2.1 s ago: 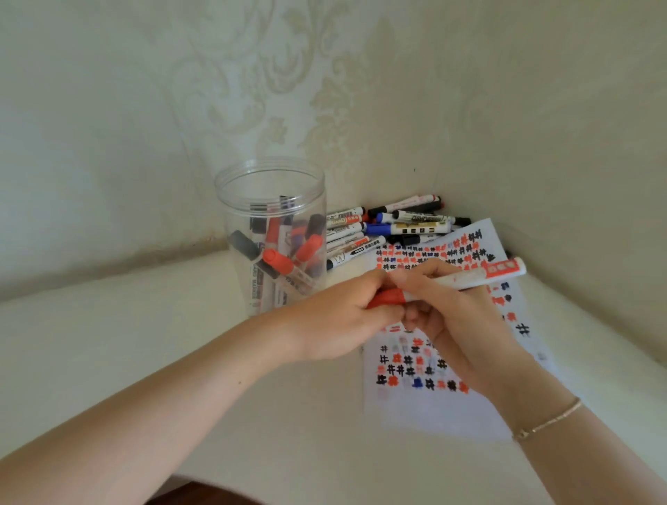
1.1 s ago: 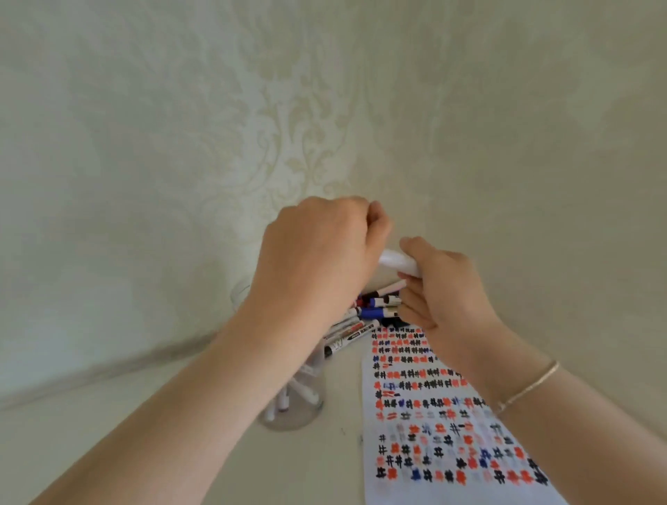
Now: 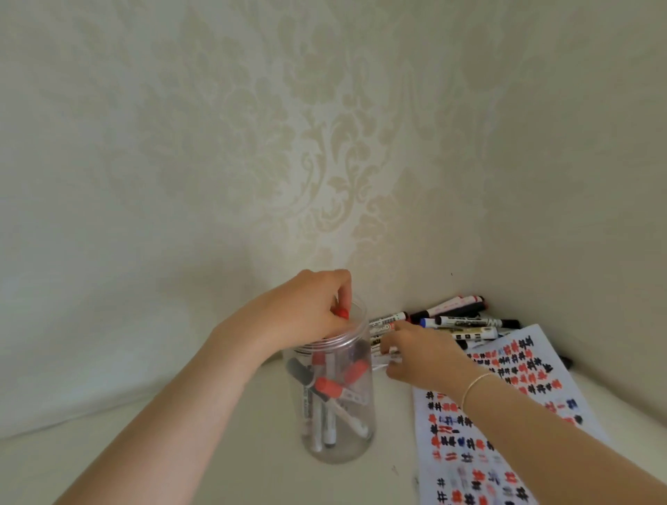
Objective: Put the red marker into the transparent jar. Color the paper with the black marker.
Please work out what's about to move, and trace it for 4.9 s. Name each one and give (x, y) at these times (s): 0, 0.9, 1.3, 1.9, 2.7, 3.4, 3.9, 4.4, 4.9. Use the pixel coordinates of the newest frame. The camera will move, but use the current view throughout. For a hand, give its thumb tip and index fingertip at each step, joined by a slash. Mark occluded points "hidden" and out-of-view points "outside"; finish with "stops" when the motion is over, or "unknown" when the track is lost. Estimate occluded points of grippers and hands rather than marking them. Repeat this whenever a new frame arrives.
red-capped marker with red end label: (342, 344) hidden hidden (344, 359) (344, 359) (344, 359) (344, 359) (344, 359) hidden
black-capped white marker with barcode: (388, 360) (486, 274) (567, 287) (516, 469) (501, 470) (508, 470) (533, 434) (489, 408) (484, 319)
left hand: (354, 316)/(345, 311) (454, 287)/(446, 291) (490, 313)/(411, 355) outside/(396, 503) outside/(403, 492) outside/(401, 495) (444, 461)/(433, 470) (456, 422)/(455, 455) (434, 283)/(427, 356)
right hand: (386, 357)/(378, 345) (418, 251)/(437, 272) (493, 252)/(540, 272) (449, 479)/(477, 492) (455, 484)/(482, 504) (452, 481)/(479, 499) (472, 400)/(479, 412) (459, 369)/(455, 399) (448, 301)/(455, 327)

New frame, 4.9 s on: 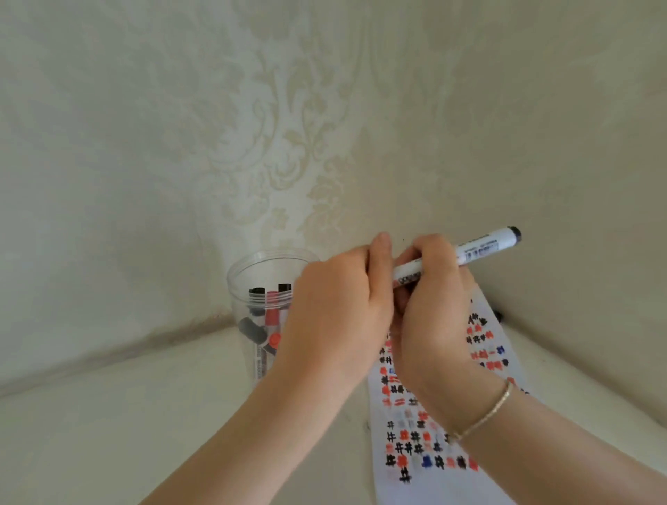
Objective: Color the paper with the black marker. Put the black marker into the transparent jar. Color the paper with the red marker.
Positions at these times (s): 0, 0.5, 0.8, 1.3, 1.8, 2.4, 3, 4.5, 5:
black-capped white marker with barcode: (438, 262) (258, 177) (290, 233) (296, 287) (300, 296) (305, 308) stops
red-capped marker with red stripe: (346, 327) (346, 327) (344, 320) (342, 309) (405, 278) (427, 274) (463, 377) (462, 408) (485, 392)
left hand: (392, 229)/(383, 301) (261, 148)/(246, 164) (300, 194)/(277, 215) (309, 249)/(297, 246) (379, 220)/(360, 217) (431, 288)/(412, 328) (395, 384)/(382, 384) (406, 441)/(385, 392) (404, 415)/(398, 406)
right hand: (404, 252)/(410, 274) (362, 323)/(343, 304) (348, 326)/(330, 313) (353, 305)/(349, 301) (419, 243)/(409, 258) (402, 269)/(422, 272) (405, 383)/(416, 388) (426, 417)/(443, 432) (423, 375)/(440, 392)

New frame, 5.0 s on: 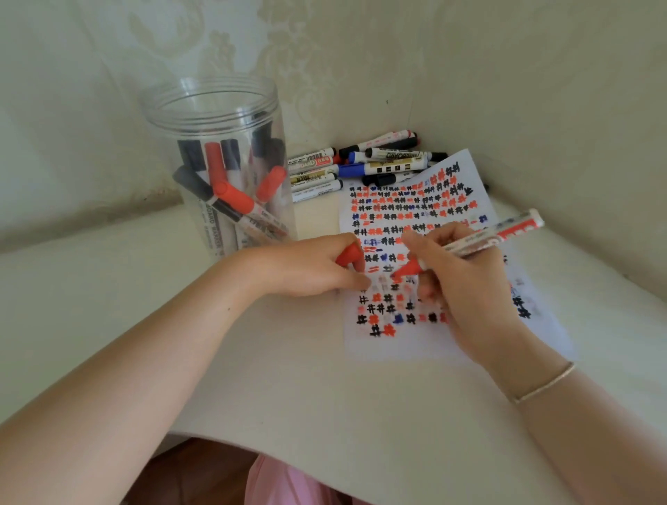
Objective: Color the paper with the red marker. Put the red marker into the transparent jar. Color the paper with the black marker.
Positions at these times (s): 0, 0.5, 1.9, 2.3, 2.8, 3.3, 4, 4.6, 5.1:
red-capped marker with red stripe: (468, 246) (432, 223) outside (232, 81) (243, 160) hidden hidden (244, 170) (244, 170)
black-capped white marker: (314, 183) (314, 183) (314, 183) (310, 174) (306, 160) (386, 91) (417, 126) (503, 112) (451, 258)
left hand: (377, 279)/(372, 272) (394, 255)/(397, 254) outside outside (239, 110)/(247, 110) (386, 26)/outside (417, 145)/(419, 179) (388, 220)/(350, 244) (368, 306)/(340, 285)
right hand: (401, 235)/(418, 251) (389, 204)/(396, 218) (326, 104)/(331, 118) (309, 195)/(290, 185) (294, 163)/(301, 158) (411, 35)/(397, 59) (357, 136)/(383, 142) (438, 114)/(444, 119) (402, 281)/(416, 284)

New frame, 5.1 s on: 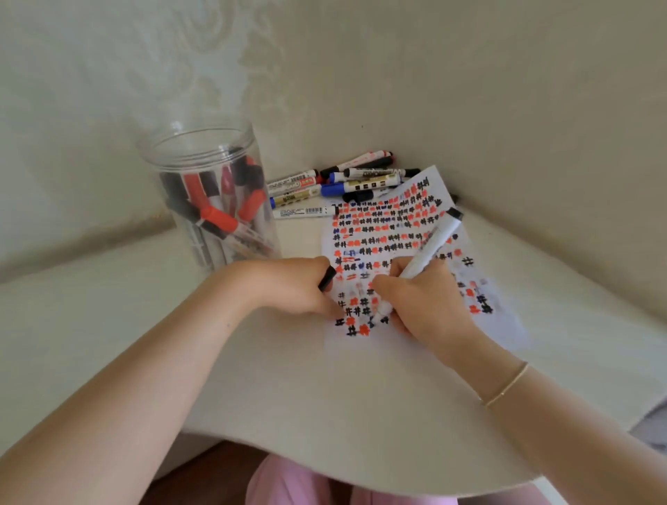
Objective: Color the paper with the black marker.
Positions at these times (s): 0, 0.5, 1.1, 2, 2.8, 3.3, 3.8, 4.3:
black-capped white marker: (419, 262) (424, 270) (426, 270) (443, 236) (380, 192) (339, 69) outside (208, 161)
black-capped whiteboard marker with black lettering: (304, 211) (304, 211) (304, 211) (304, 211) (304, 211) (304, 211) (304, 211) (287, 186)
left hand: (348, 311)/(321, 293) (348, 316)/(321, 295) (349, 317)/(322, 296) (349, 281)/(336, 284) (348, 186)/(338, 242) (291, 46)/(290, 113) outside (232, 140)/(214, 125)
right hand: (377, 286)/(388, 288) (386, 289)/(405, 294) (386, 288)/(405, 295) (386, 215)/(383, 231) (393, 157)/(402, 188) (350, 60)/(380, 84) (316, 202)/(301, 191) (288, 189)/(290, 183)

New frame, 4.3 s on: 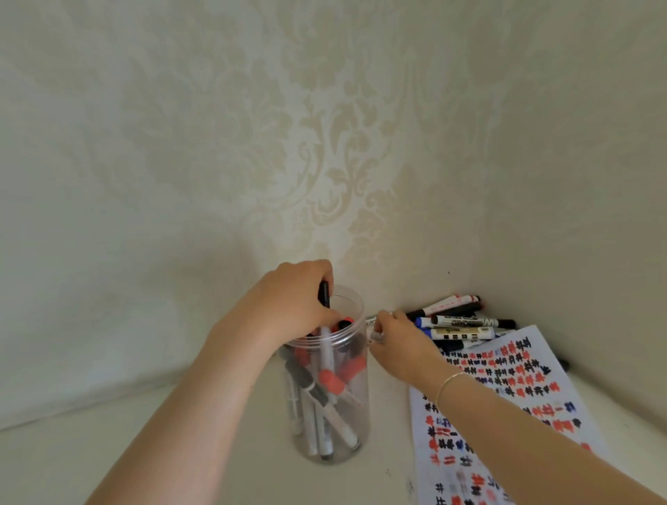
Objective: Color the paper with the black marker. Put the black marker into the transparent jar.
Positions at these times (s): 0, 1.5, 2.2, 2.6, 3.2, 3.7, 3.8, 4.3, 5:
black-capped whiteboard marker with black lettering: (377, 336) (476, 295) (545, 441) (551, 485) (544, 485) (554, 481) (547, 482) (601, 493) (550, 464)
left hand: (343, 311)/(329, 297) (478, 306)/(461, 335) (431, 489)/(402, 458) outside/(409, 484) (436, 504)/(408, 488) (439, 504)/(411, 486) outside/(410, 489) (480, 476)/(471, 478) (512, 474)/(527, 470)
right hand: (377, 337)/(378, 329) (430, 290)/(473, 319) (487, 440)/(502, 453) (499, 484)/outside (497, 492)/outside (500, 487)/(515, 499) (499, 485)/(525, 501) (538, 438)/(535, 450) (528, 430)/(502, 435)

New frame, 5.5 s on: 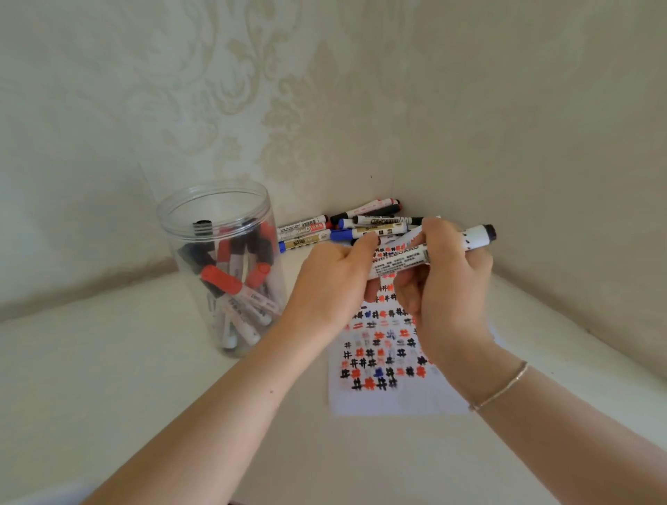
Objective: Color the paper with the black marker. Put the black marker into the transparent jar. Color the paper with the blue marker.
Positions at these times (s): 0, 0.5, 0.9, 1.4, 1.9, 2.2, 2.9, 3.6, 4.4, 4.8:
black-capped whiteboard marker with black lettering: (419, 255) (240, 81) (211, 177) (236, 247) hidden hidden hidden hidden hidden hidden
blue-capped marker with gold label: (369, 232) (367, 231) (365, 229) (327, 213) (315, 192) (379, 152) (430, 218) (444, 332) stops
left hand: (371, 228)/(373, 291) outside/(216, 29) (202, 108)/(185, 120) (257, 166)/(238, 213) (296, 181)/(328, 153) (378, 166)/(365, 167) (388, 259)/(354, 288) (379, 347)/(346, 334) (372, 345)/(346, 330) (373, 344)/(346, 331)
right hand: (420, 234)/(420, 265) (322, 159)/(323, 187) (354, 238)/(349, 218) (313, 211)/(315, 201) (322, 215)/(307, 196) (378, 130)/(378, 147) (398, 218)/(425, 225) (410, 337)/(422, 344) (408, 342)/(420, 351) (407, 342)/(419, 352)

